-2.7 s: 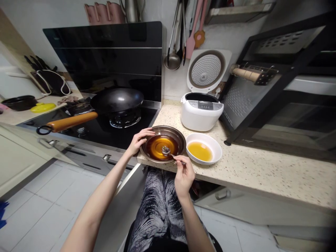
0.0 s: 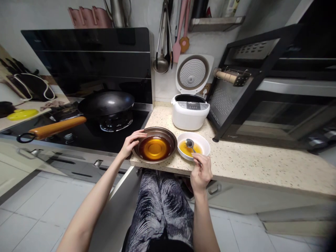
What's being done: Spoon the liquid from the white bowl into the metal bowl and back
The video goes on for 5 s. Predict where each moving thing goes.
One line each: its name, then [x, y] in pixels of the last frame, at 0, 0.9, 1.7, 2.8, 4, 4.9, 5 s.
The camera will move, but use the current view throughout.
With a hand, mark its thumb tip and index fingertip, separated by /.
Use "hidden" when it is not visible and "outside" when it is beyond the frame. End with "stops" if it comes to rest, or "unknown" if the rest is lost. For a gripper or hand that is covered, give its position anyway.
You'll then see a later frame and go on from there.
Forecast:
metal spoon: [194, 150] [189, 150] [164, 153] [165, 151] [187, 144] [195, 147] [195, 147]
right hand: [195, 159]/[192, 156] [199, 163]/[196, 160] [173, 158]/[169, 158] [176, 161]/[172, 162] [203, 154]/[198, 155] [197, 162]/[190, 158] [198, 162]/[191, 157]

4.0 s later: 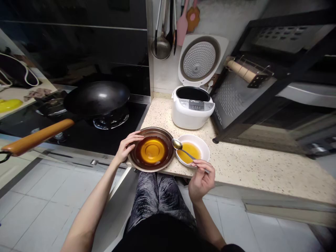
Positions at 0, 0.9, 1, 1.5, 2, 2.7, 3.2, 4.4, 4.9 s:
metal spoon: [186, 153] [194, 155] [194, 155] [194, 155] [196, 155] [168, 158] [165, 158] [167, 157] [174, 155]
right hand: [202, 166]/[197, 167] [195, 171]/[188, 168] [196, 171]/[189, 167] [196, 169]/[190, 167] [197, 169]/[193, 166] [179, 166]/[173, 167] [176, 166]/[172, 167] [179, 166]/[174, 167] [187, 164]/[183, 166]

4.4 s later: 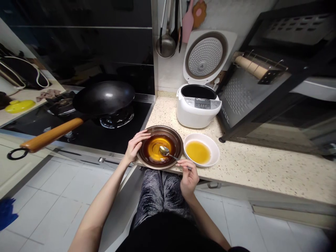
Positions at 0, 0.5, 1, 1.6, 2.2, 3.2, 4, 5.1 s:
metal spoon: [173, 156] [180, 154] [200, 151] [206, 154] [205, 154] [172, 156] [172, 156] [204, 152]
right hand: [185, 165]/[180, 166] [194, 163]/[189, 164] [217, 162]/[212, 162] [213, 167]/[207, 164] [212, 168]/[208, 166] [181, 165]/[177, 166] [183, 167]/[178, 167] [216, 166]/[212, 164]

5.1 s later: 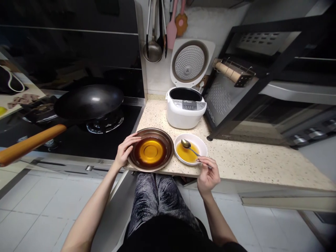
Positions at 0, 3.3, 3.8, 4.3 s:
metal spoon: [193, 151] [196, 151] [174, 152] [165, 157]
left hand: [133, 146]/[141, 141] [139, 144]/[140, 135] [133, 141]/[137, 132] [134, 146]/[142, 138]
right hand: [204, 163]/[200, 162] [201, 163]/[193, 162] [185, 161]/[181, 162] [175, 163]/[171, 164]

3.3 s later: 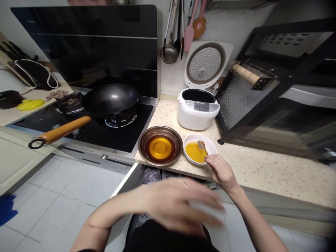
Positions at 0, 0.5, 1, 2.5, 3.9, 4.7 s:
metal spoon: [205, 151] [183, 149] [174, 154] [172, 153] [196, 150] [199, 154]
right hand: [210, 163]/[202, 161] [194, 159]/[189, 159] [183, 160]/[179, 161] [183, 160]/[179, 161] [211, 162]/[207, 162] [202, 166]/[197, 164]

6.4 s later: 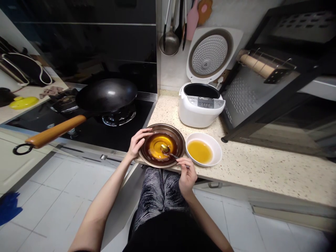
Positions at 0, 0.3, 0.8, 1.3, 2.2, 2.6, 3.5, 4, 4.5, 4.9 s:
metal spoon: [173, 155] [173, 155] [180, 153] [195, 151] [204, 153] [202, 153] [187, 155] [173, 156] stops
right hand: [184, 163]/[179, 165] [187, 163]/[181, 164] [195, 164]/[190, 165] [212, 163]/[207, 162] [213, 168]/[208, 166] [203, 170]/[196, 168] [199, 170]/[194, 169] [184, 163]/[179, 164] [182, 163]/[178, 165] [185, 165]/[179, 166]

